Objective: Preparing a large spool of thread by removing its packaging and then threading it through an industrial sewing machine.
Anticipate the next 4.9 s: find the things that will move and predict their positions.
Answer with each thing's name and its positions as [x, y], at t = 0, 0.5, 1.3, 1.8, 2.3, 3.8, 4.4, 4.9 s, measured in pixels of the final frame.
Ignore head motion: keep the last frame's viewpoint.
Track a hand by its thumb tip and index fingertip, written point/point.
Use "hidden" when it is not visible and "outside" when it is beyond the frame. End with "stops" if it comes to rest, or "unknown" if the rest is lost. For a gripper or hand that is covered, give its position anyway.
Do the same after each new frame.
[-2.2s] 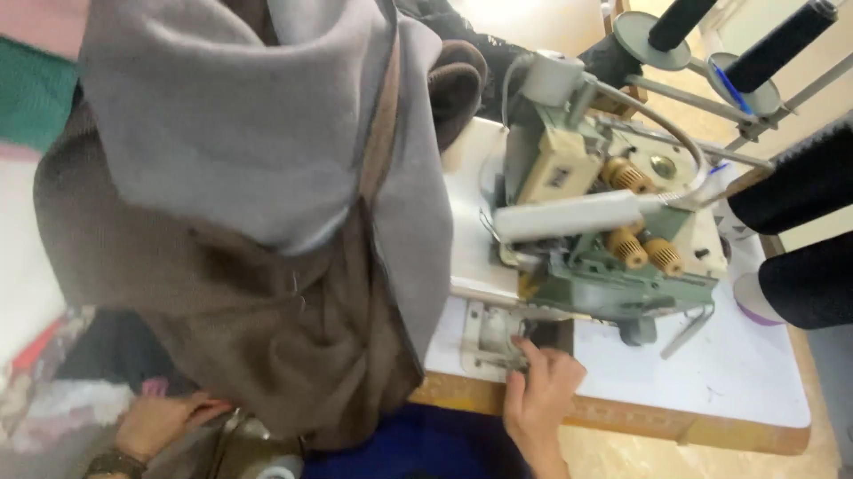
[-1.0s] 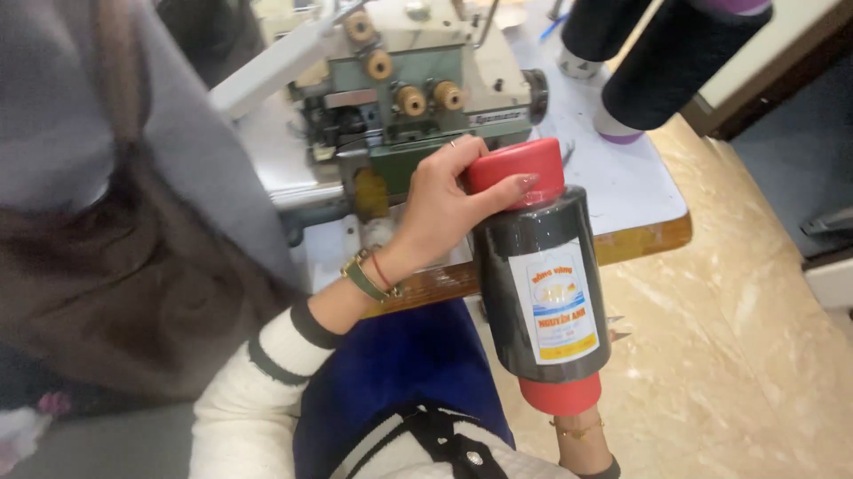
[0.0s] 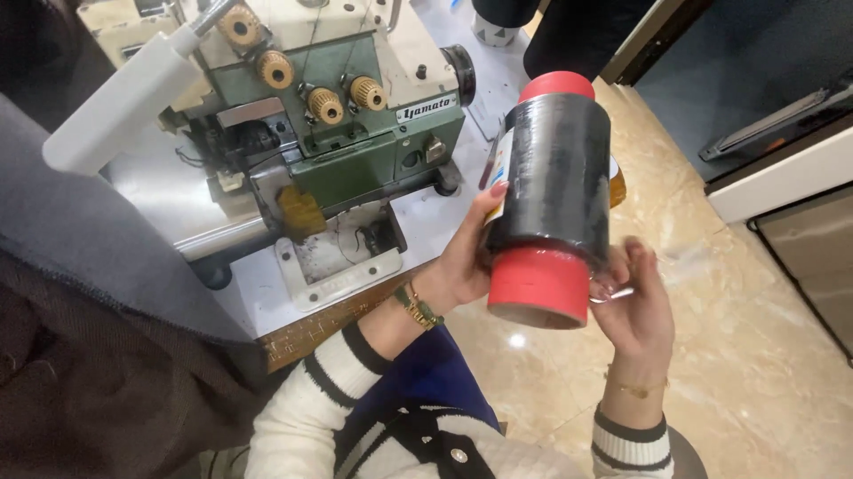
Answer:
large black thread spool with red core: [549, 190] [507, 240] [535, 232] [542, 226] [550, 222] [503, 402] [482, 407] [467, 410]
metal thread snips: [610, 291] [664, 247] [636, 205] [645, 194] [649, 190] [562, 172] stops
clear plastic wrapper: [549, 180] [507, 253] [532, 243] [538, 240] [544, 238] [493, 404] [479, 406] [467, 410]
white printed paper label: [498, 176] [477, 273] [529, 275] [534, 276] [537, 277] [473, 398] [469, 398] [462, 403]
left hand: [500, 178]/[548, 207] [510, 301]/[471, 200] [544, 302]/[476, 206] [547, 299]/[481, 205] [547, 301]/[484, 208] [451, 434]/[519, 339] [445, 430]/[510, 350] [438, 436]/[494, 354]
right hand: [649, 251]/[631, 248] [667, 264]/[679, 226] [616, 226]/[673, 211] [615, 218]/[664, 211] [623, 215]/[655, 204] [572, 340]/[590, 352] [551, 380]/[576, 382] [549, 401]/[549, 380]

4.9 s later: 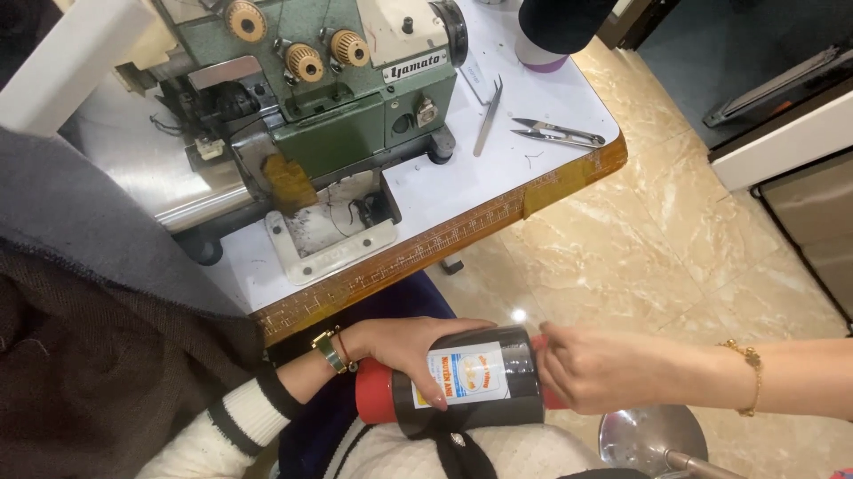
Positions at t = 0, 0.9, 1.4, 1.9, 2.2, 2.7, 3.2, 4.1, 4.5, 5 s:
large black thread spool with red core: [467, 381] [467, 346] [545, 144] [582, 89] [582, 87] [591, 85] [584, 87] [564, 102] [583, 88] [571, 94]
clear plastic wrapper: [467, 381] [467, 346] [539, 164] [571, 125] [570, 126] [575, 129] [568, 133] [546, 136] [560, 100] [532, 96]
white printed paper label: [461, 374] [457, 352] [530, 209] [563, 162] [555, 172] [561, 173] [551, 170] [539, 173] [570, 166] [554, 170]
left hand: [437, 407]/[492, 324] [445, 387]/[483, 286] [541, 233]/[471, 126] [573, 136]/[571, 80] [606, 128]/[589, 80] [598, 84]/[595, 84] [579, 88]/[561, 90] [548, 89]/[530, 104] [587, 175]/[540, 140] [551, 109]/[519, 147]
right hand: [548, 369]/[548, 348] [543, 319]/[532, 304] [664, 115]/[648, 42] [684, 28]/[669, 7] [681, 46]/[665, 15] [676, 56]/[665, 23] [658, 63]/[656, 23] [604, 60]/[655, 29] [670, 63]/[690, 21] [600, 42]/[653, 42]

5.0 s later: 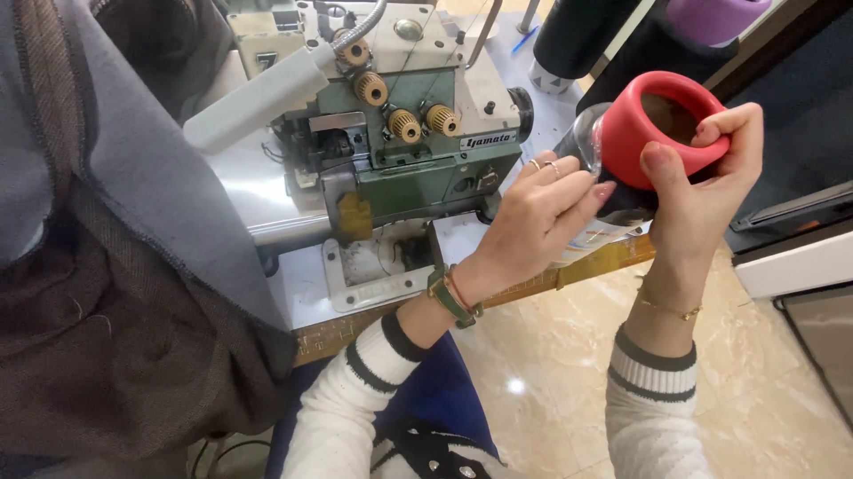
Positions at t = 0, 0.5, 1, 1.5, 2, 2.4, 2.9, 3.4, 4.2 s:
large black thread spool with red core: [620, 177] [634, 206] [636, 195] [615, 178] [639, 186] [641, 195] [632, 199] [650, 202] [640, 192]
clear plastic wrapper: [586, 173] [569, 189] [593, 168] [570, 166] [594, 165] [571, 204] [555, 207] [550, 226] [540, 235]
white printed paper label: [596, 239] [603, 269] [599, 251] [596, 239] [581, 222] [570, 210] [558, 196] [576, 215] [595, 244]
left hand: [605, 187]/[569, 214] [507, 165]/[517, 204] [621, 185]/[567, 122] [576, 174]/[579, 127] [575, 169]/[588, 184] [519, 183]/[545, 180] [544, 202]/[500, 216] [556, 228]/[554, 225] [545, 243]/[548, 202]
right hand: [653, 140]/[699, 148] [744, 183]/[728, 123] [549, 225]/[716, 238] [597, 221]/[694, 153] [531, 242]/[696, 225] [587, 272]/[627, 208] [582, 264]/[670, 201] [546, 251]/[693, 253] [572, 238]/[701, 212]

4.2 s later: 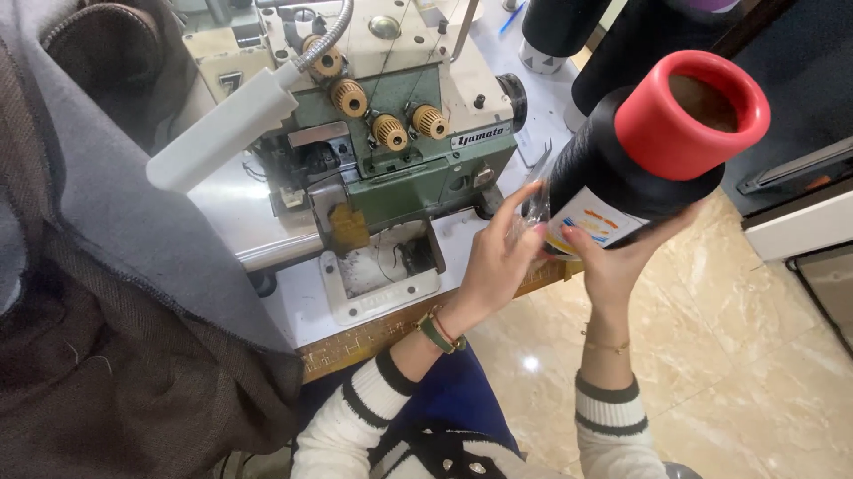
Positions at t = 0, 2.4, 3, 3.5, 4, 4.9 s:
large black thread spool with red core: [637, 166] [649, 165] [617, 144] stops
clear plastic wrapper: [536, 220] [484, 302] [405, 352] [440, 336] [508, 392] [489, 355]
white printed paper label: [593, 224] [772, 109] [747, 221] [450, 346] [508, 393] hidden
left hand: [541, 227]/[542, 184] [436, 290]/[443, 303] [333, 288]/[358, 292] [398, 308]/[443, 309] [522, 372]/[499, 321] [489, 318]/[494, 312]
right hand: [569, 220]/[702, 182] [821, 104]/[790, 104] [739, 219]/[687, 211] [432, 322]/[434, 306] [502, 373]/[505, 355] [507, 395]/[522, 356]

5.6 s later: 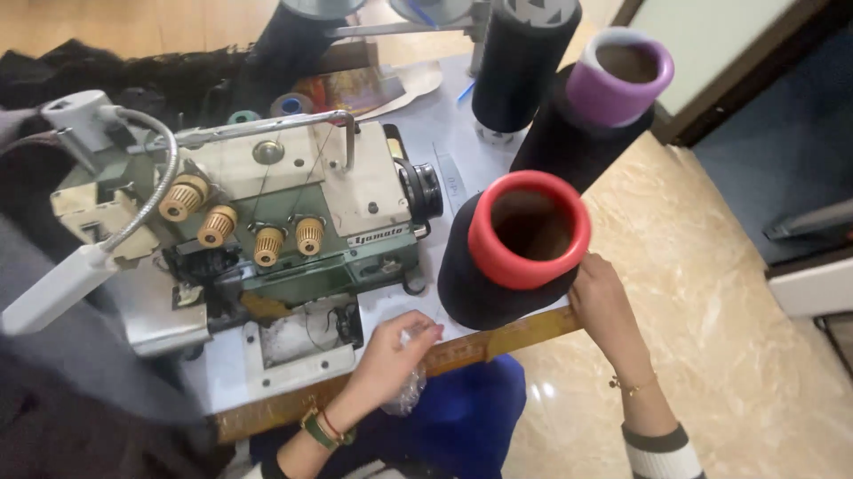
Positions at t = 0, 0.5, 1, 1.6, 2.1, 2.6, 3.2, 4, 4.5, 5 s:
large black thread spool with red core: [509, 255] [501, 258] [541, 285] [742, 160] [713, 19] outside outside outside stops
metal thread snips: [562, 313] [589, 307] [674, 313] outside outside outside outside hidden hidden hidden
clear plastic wrapper: [407, 383] [423, 377] [436, 376] [619, 359] [744, 127] outside outside hidden hidden hidden
left hand: [439, 327]/[439, 340] [436, 323]/[438, 325] [436, 312]/[435, 321] [616, 302]/[621, 317] [733, 87]/[725, 109] outside outside [495, 139]/[500, 144] [467, 150]/[475, 175] [477, 76]/[475, 87]
right hand: [572, 275]/[575, 287] [567, 312]/[549, 251] [637, 316]/[637, 289] outside outside outside outside unknown

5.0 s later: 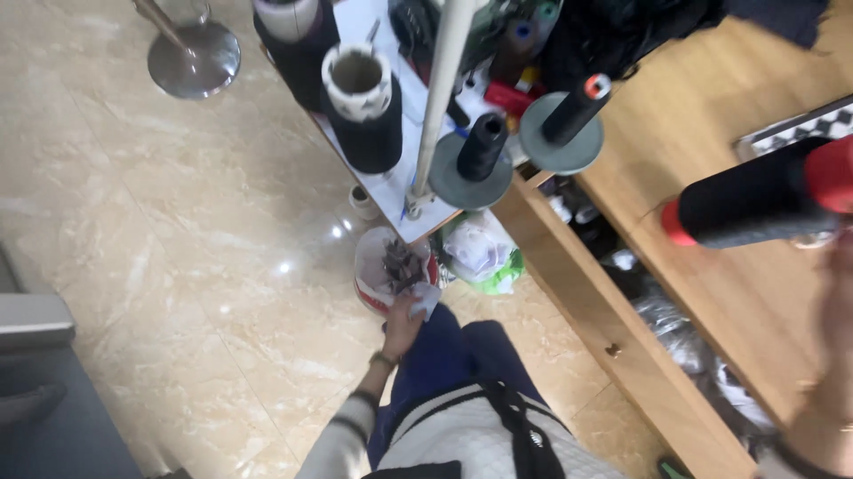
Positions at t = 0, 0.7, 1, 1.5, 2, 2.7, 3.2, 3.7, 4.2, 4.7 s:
large black thread spool with red core: [762, 200] [762, 200] [762, 200] [762, 200] [762, 200] [762, 200] [762, 200] [762, 200] [762, 200] [786, 189]
metal thread snips: hidden [543, 163] [530, 149] [515, 145] [707, 107] [515, 156] [518, 167] [603, 192] [628, 155] outside
small black thread cone: [481, 146] [498, 145] [507, 144] [522, 143] [723, 82] stops
blue pen: [461, 133] hidden hidden hidden hidden [513, 145] [517, 155] [587, 165] [628, 131] [700, 93]
left hand: [425, 307]/[423, 295] [578, 76]/[584, 52] [589, 55]/[596, 42] [582, 55]/[588, 40] [562, 61]/[564, 49] [545, 78]/[553, 64] [543, 77]/[552, 64] [545, 82]/[553, 65] [544, 92]/[556, 76] [531, 91]/[531, 84]
right hand: [850, 234]/[833, 231] [538, 173]/[542, 162] [538, 160]/[545, 163] [483, 164]/[497, 131] [670, 87]/[713, 76] [506, 163]/[511, 147] [527, 182]/[528, 170] [604, 199]/[608, 201] [625, 170]/[633, 174] outside

